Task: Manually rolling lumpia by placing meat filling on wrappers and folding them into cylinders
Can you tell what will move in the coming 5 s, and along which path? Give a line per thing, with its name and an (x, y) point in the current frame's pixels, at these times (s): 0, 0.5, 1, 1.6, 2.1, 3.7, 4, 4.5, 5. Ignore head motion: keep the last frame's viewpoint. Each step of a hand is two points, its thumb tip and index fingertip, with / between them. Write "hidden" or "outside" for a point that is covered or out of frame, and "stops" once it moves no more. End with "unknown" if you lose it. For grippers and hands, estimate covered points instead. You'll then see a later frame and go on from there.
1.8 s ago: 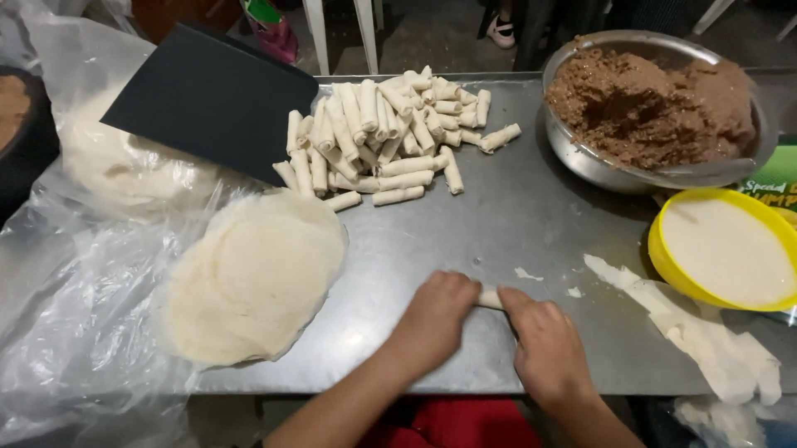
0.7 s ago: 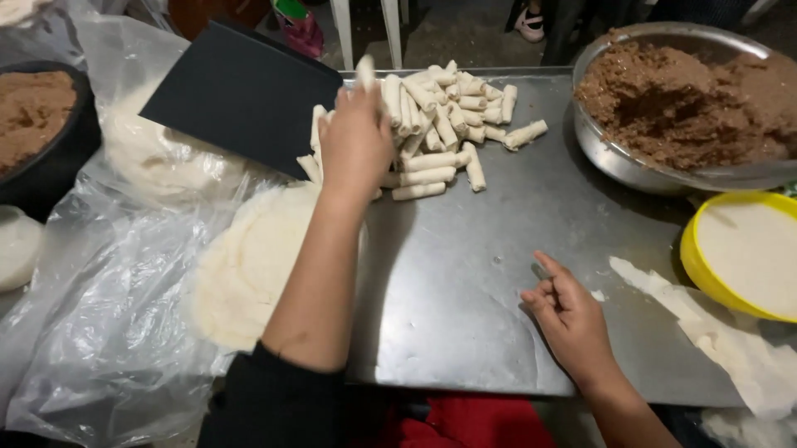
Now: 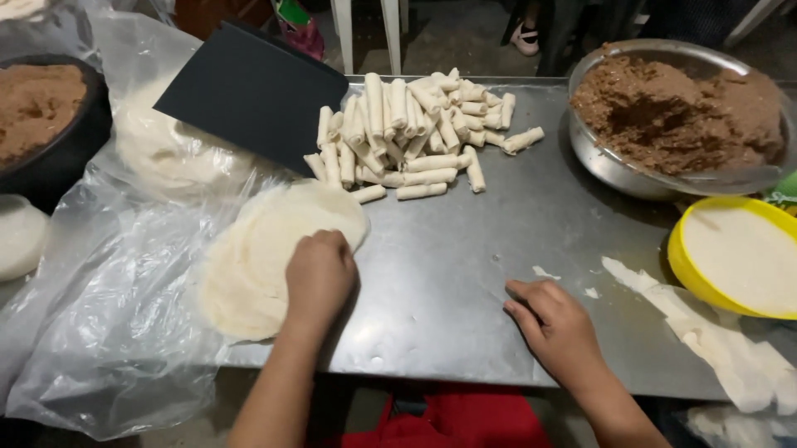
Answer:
thin lumpia wrapper: hidden (491, 315) (504, 320) (502, 315) (548, 306) (716, 341) (494, 362) (521, 293) (522, 294)
thin lumpia wrapper: hidden hidden hidden hidden (528, 332) (345, 317) (403, 240) stops
metal fork: (732, 175) (732, 175) (732, 175) (732, 175) (732, 175) (732, 175) (732, 175) (732, 175) (715, 129)
left hand: (343, 254)/(342, 258) (428, 296)/(431, 263) (515, 380)/(517, 383) (523, 351)/(527, 362) (509, 324)/(511, 321) (296, 263)/(298, 278) (482, 307)/(473, 301) (538, 337)/(522, 273) (540, 337)/(526, 274)
right hand: (509, 309)/(508, 291) (566, 337)/(586, 293) (531, 400)/(516, 401) (541, 387)/(529, 384) (558, 371)/(557, 353) (737, 336)/(789, 301) (519, 339)/(520, 325) (605, 263)/(595, 254) (796, 117)/(780, 122)

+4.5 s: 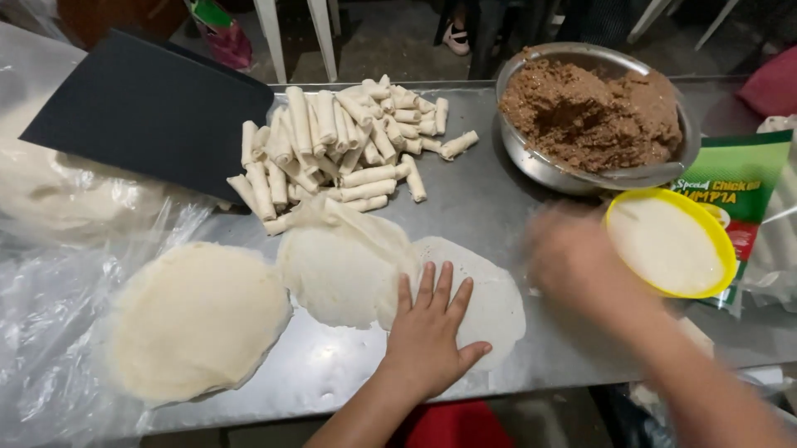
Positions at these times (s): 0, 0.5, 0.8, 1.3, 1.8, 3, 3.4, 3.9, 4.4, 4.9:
thin lumpia wrapper: (471, 302) (471, 304) (471, 303) (462, 310) (462, 307) (461, 291) (466, 288) (458, 286) (460, 334) (446, 335)
metal fork: (645, 172) (628, 130) (589, 215) (510, 331) (494, 321) (661, 186) stops
left hand: (490, 345)/(469, 282) (492, 347)/(473, 283) (498, 348)/(451, 261) (458, 359)/(402, 271) (458, 360)/(410, 274) (440, 304)/(439, 304) (452, 355)/(476, 315) (461, 346)/(476, 321) (464, 390)/(475, 365) (465, 406)/(477, 368)
right hand: (545, 265)/(535, 256) (694, 115)/(681, 121) (657, 252)/(629, 238) (556, 345)/(527, 330) (565, 355)/(521, 322) (482, 315)/(468, 301) (514, 327)/(500, 304) (559, 304)/(538, 267) (613, 275)/(632, 238) (455, 316)/(434, 284)

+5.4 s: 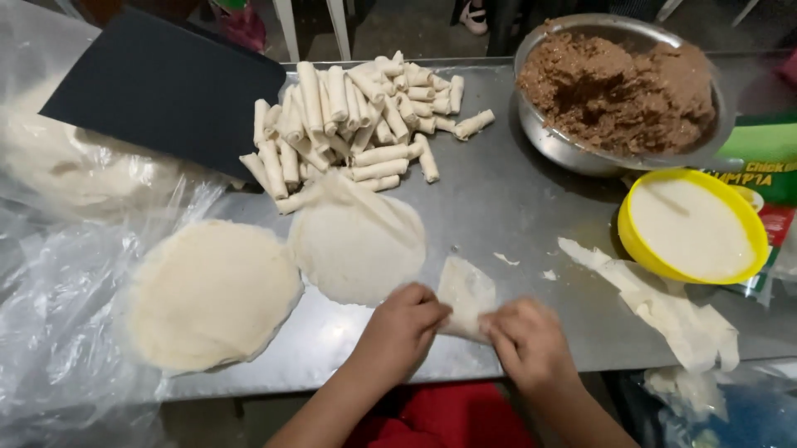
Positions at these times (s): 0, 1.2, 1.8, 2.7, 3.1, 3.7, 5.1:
thin lumpia wrapper: (466, 305) (479, 281) (492, 274) (259, 112) stops
thin lumpia wrapper: (356, 241) (356, 241) (356, 241) (356, 241) (379, 261) (435, 307) (468, 311)
left hand: (447, 322)/(452, 319) (452, 285)/(454, 286) (482, 276)/(488, 271) (268, 156)/(267, 130) (403, 304)/(406, 300) (375, 313)/(364, 272) (420, 307)/(418, 304)
right hand: (485, 330)/(479, 324) (495, 281)/(488, 277) (533, 282)/(519, 244) (528, 270)/(526, 246) (478, 314)/(489, 258) (483, 313)/(471, 302) (490, 300)/(472, 286)

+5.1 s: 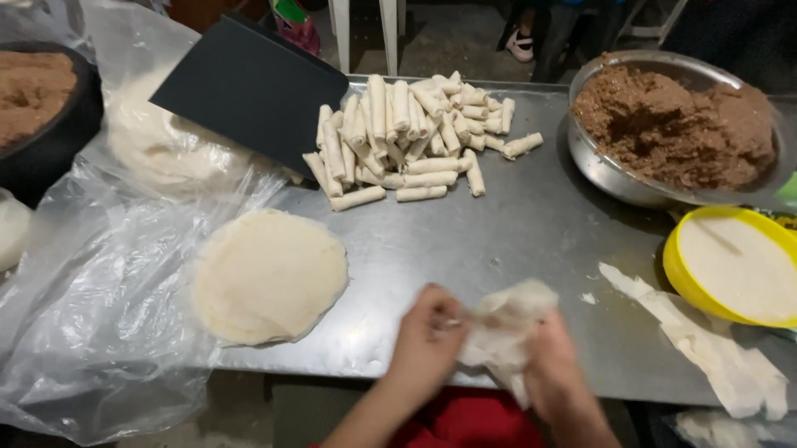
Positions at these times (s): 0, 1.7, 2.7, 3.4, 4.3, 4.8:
thin lumpia wrapper: (508, 330) (496, 295) (505, 307) (494, 305) (494, 283) (498, 272)
metal fork: (735, 197) (690, 142) (544, 319) (740, 183) stops
left hand: (458, 321)/(457, 317) (546, 336)/(529, 270) (492, 360)/(446, 261) (488, 363)/(479, 360) (450, 314)/(453, 314) (512, 337)/(513, 319)
right hand: (528, 322)/(509, 306) (739, 176)/(718, 169) (608, 350)/(573, 330) (525, 277)/(523, 255) (521, 331)/(501, 303) (523, 324)/(504, 292)

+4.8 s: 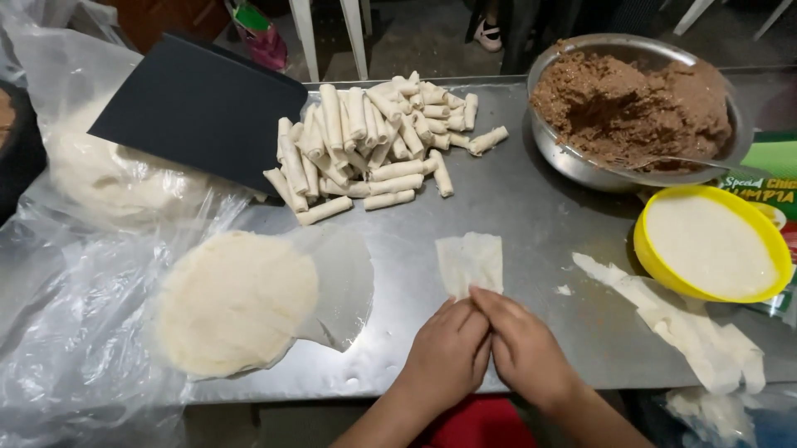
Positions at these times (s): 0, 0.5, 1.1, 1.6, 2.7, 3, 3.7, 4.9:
thin lumpia wrapper: (471, 271) (470, 262) (465, 334) (475, 329) (485, 341) (485, 338) (490, 308) (484, 305)
left hand: (488, 337)/(489, 318) (472, 314)/(503, 291) (477, 400)/(499, 366) (461, 390)/(463, 356) (466, 351)/(469, 348) (462, 352)/(468, 336) (466, 311)/(474, 277) (469, 298)/(473, 288)
right hand: (499, 321)/(478, 290) (666, 271)/(677, 235) (464, 294)/(447, 273) (511, 355)/(506, 315) (485, 358)/(485, 342) (488, 354)/(485, 332) (525, 309)/(506, 264) (495, 320)/(494, 298)

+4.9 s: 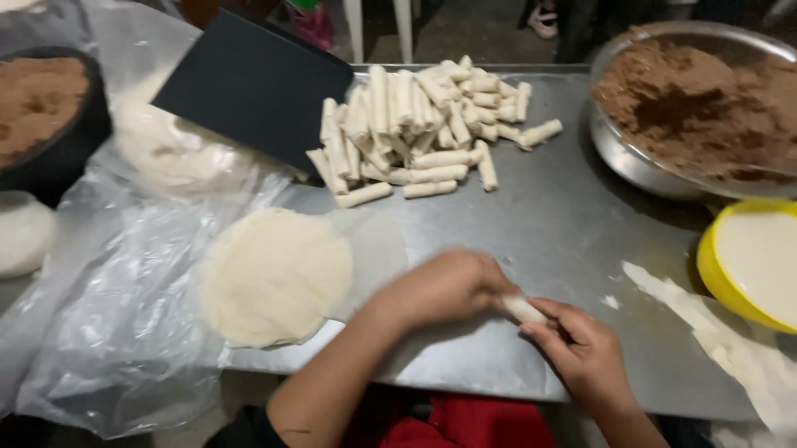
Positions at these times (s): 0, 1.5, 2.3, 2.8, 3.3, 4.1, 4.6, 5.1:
thin lumpia wrapper: (521, 309) (313, 168) stops
thin lumpia wrapper: (361, 261) (536, 313) (531, 312) (528, 312) (530, 315) (531, 311) (528, 297) (525, 290)
metal fork: (762, 172) (762, 172) (756, 172) (677, 258) (583, 357) (608, 291) (755, 169) (755, 169)
left hand: (506, 301)/(511, 290) (542, 357)/(530, 282) (543, 357)/(529, 283) (542, 360)/(509, 263) (518, 365)/(470, 260) (507, 373)/(486, 301) (478, 317)/(479, 317) (495, 317)/(497, 324)
right hand: (530, 326)/(531, 302) (653, 243)/(637, 237) (785, 184)/(760, 185) (768, 307)/(725, 270) (645, 383)/(607, 359) (669, 339)/(648, 298) (543, 357)/(533, 309) (519, 327)/(513, 319)

